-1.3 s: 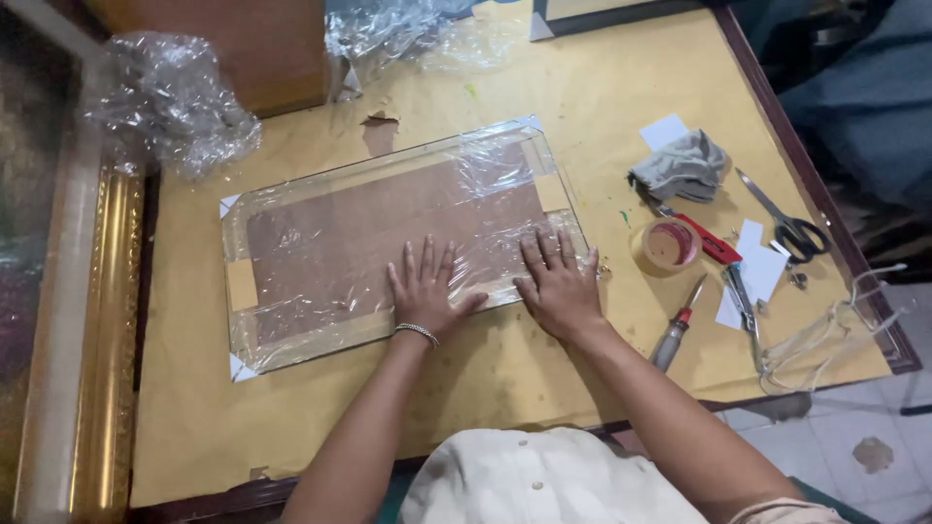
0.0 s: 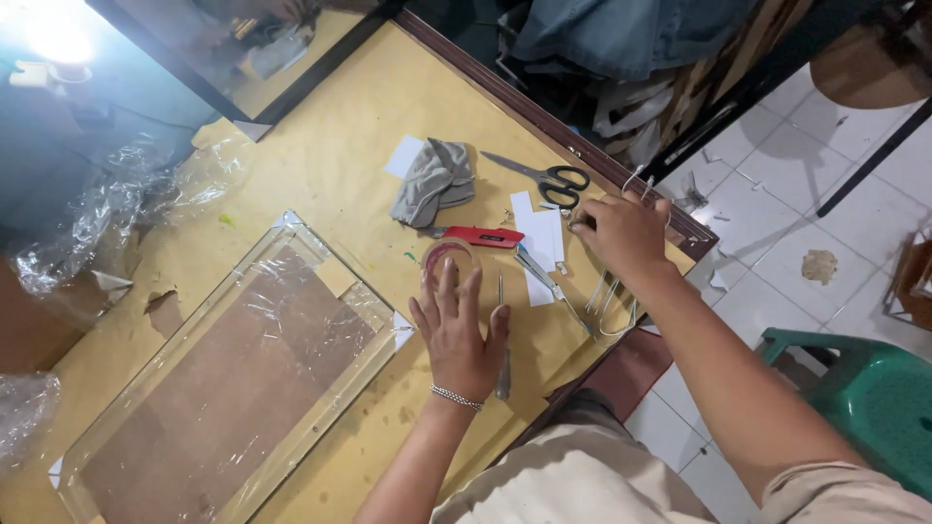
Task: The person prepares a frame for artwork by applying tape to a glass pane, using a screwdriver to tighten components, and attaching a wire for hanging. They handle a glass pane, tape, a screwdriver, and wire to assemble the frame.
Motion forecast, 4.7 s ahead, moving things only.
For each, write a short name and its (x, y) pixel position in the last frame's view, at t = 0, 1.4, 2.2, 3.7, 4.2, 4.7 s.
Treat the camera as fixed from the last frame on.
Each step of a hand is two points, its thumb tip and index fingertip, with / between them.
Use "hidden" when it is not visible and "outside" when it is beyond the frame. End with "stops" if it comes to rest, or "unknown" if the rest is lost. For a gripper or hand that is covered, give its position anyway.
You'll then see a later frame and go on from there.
screwdriver with clear handle and red collar: (502, 342) (502, 342) (502, 342) (401, 371) (352, 373) (342, 376)
small metal ring hanger: hidden (390, 347) (293, 457) (282, 423) (264, 429) (233, 431)
left hand: (505, 309)/(477, 271) (397, 350)/(397, 347) (313, 447)/(312, 439) (297, 413)/(300, 406) (280, 423)/(283, 419) (258, 420)/(257, 414)
right hand: (580, 226)/(581, 220) (497, 224)/(497, 220) (323, 447)/(327, 433) (387, 439)/(390, 389) (283, 428)/(294, 411) (294, 389)/(289, 392)

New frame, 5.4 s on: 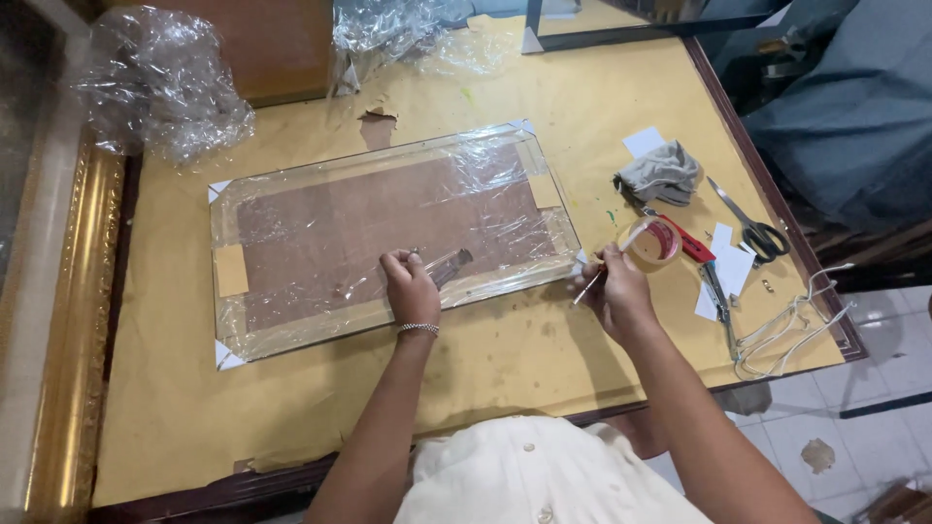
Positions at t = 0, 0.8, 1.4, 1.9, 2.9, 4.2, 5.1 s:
screwdriver with clear handle and red collar: (449, 266) (508, 282) (510, 276) (498, 282) (494, 265) (526, 248) (515, 244)
small metal ring hanger: (414, 252) (446, 255) (467, 249) (466, 266) (456, 256) (459, 252) (459, 238)
left hand: (409, 256)/(406, 256) (441, 261)/(438, 259) (462, 255)/(460, 253) (464, 271)/(464, 273) (454, 261)/(457, 261) (454, 258)/(455, 259) (456, 246)/(457, 246)
right hand: (607, 243)/(598, 255) (562, 278)/(537, 266) (532, 275)/(517, 260) (521, 276)/(507, 269) (517, 250)/(515, 231) (545, 231)/(533, 234) (533, 230)/(521, 225)

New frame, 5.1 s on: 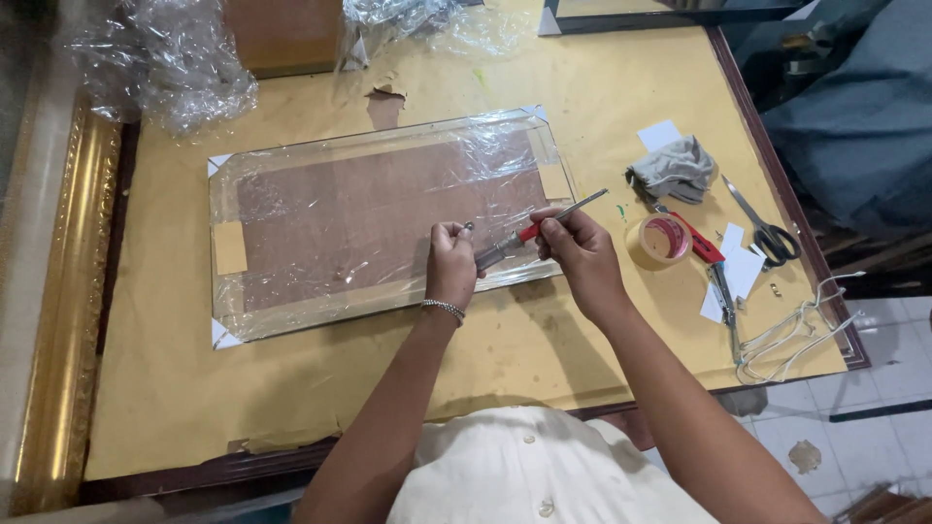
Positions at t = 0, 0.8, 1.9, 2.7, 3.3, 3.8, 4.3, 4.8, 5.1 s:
screwdriver with clear handle and red collar: (524, 234) (523, 236) (528, 244) (534, 233) (545, 215) (585, 224) (550, 231) (545, 244) (536, 250)
small metal ring hanger: (467, 226) (467, 231) (473, 231) (469, 227) (485, 222) (487, 243) (492, 238) (496, 249) (490, 258)
left hand: (463, 234)/(465, 234) (464, 238)/(464, 239) (468, 237)/(469, 240) (465, 233)/(465, 235) (486, 226)/(491, 228) (485, 248)/(485, 246) (493, 240)/(492, 244) (495, 254)/(496, 257) (488, 262)/(489, 264)
right hand: (547, 223)/(534, 217) (539, 233)/(541, 220) (557, 220)/(547, 194) (584, 192)/(543, 190) (540, 210)/(511, 196) (564, 238)/(559, 219) (535, 245)/(531, 221) (553, 223)/(545, 222) (541, 231)/(536, 226)

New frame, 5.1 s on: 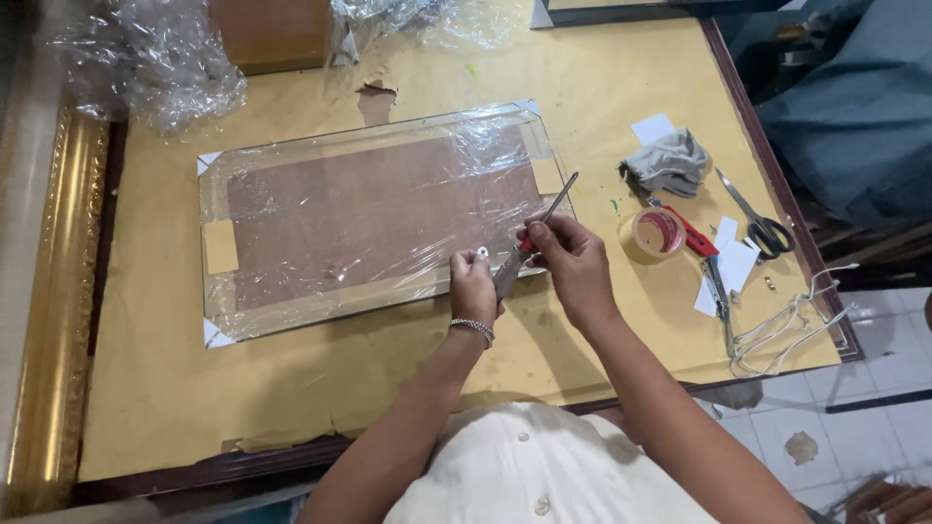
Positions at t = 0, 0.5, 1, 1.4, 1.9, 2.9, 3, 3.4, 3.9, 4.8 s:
screwdriver with clear handle and red collar: (527, 245) (545, 214) (540, 219) (514, 243) (516, 242) (554, 235) (552, 246) (551, 262) (542, 267) (529, 267)
small metal ring hanger: (482, 253) (461, 227) (461, 221) (461, 222) (465, 224) (486, 264) (494, 262) (497, 263) (496, 270) (495, 273)
left hand: (481, 258)/(482, 259) (459, 231)/(460, 232) (459, 226)/(459, 225) (459, 225)/(459, 226) (460, 230)/(460, 232) (484, 268)/(482, 261) (492, 268)/(493, 260) (496, 270)/(495, 261) (492, 277)/(497, 266) (490, 278)/(495, 267)
right hand: (531, 225)/(526, 221) (589, 184)/(577, 161) (578, 197)/(568, 171) (525, 233)/(529, 219) (525, 228)/(526, 219) (565, 259)/(565, 227) (579, 268)/(573, 242) (569, 280)/(568, 253) (564, 284)/(561, 259) (555, 277)/(538, 260)

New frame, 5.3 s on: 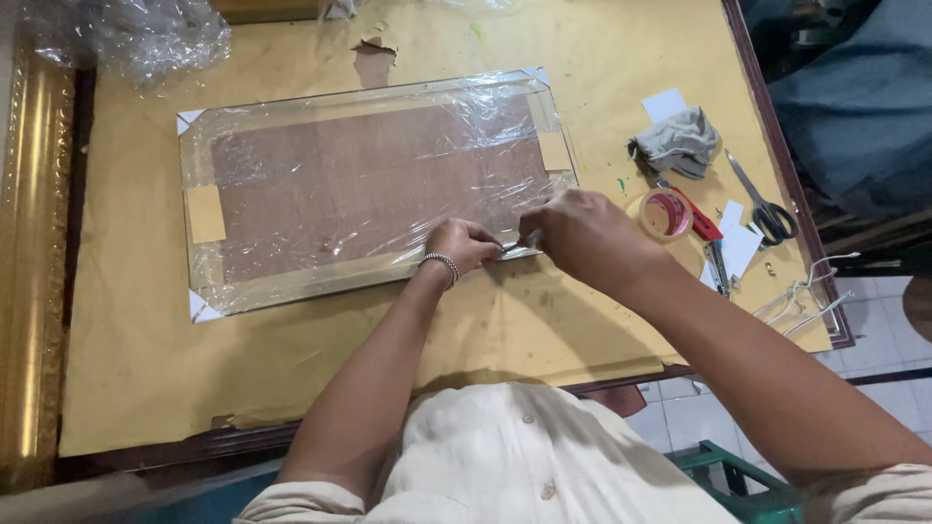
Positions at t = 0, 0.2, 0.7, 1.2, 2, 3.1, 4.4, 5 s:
right hand: (546, 244)/(529, 241) (534, 231)/(534, 228) (544, 243)/(539, 242) (556, 253)/(543, 249) (538, 224)/(567, 222) (575, 246)/(538, 207) (543, 223)/(559, 228) (548, 228)/(536, 196)

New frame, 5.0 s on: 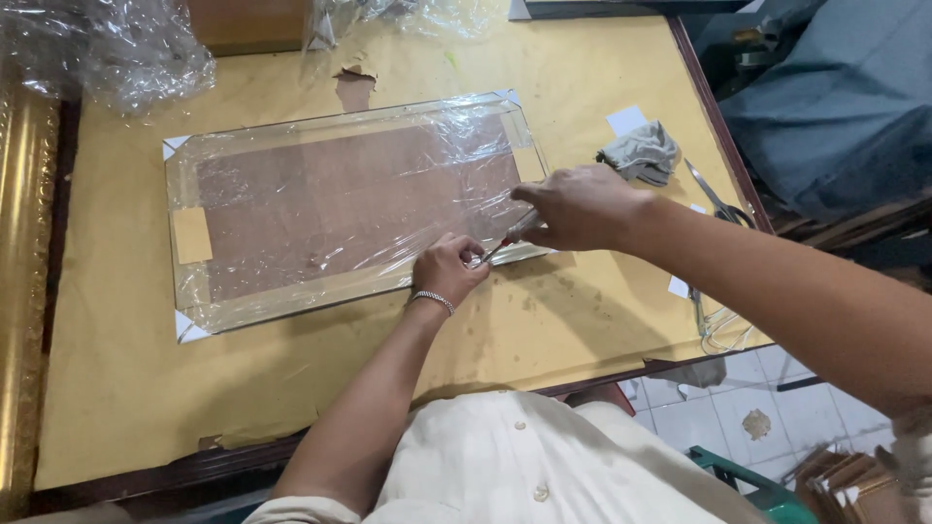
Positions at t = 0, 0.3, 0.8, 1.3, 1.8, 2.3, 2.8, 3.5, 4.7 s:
screwdriver with clear handle and red collar: (513, 236) (509, 237) (509, 239) (508, 243) (507, 240) (504, 241) (507, 240) (506, 241) (493, 252)
right hand: (525, 230)/(513, 202) (519, 215)/(526, 215) (515, 232)/(529, 238) (509, 233)/(517, 237) (516, 220)/(528, 227) (513, 218)/(514, 221) (511, 217)/(531, 229) (534, 243)/(505, 210) (520, 252)/(507, 250)

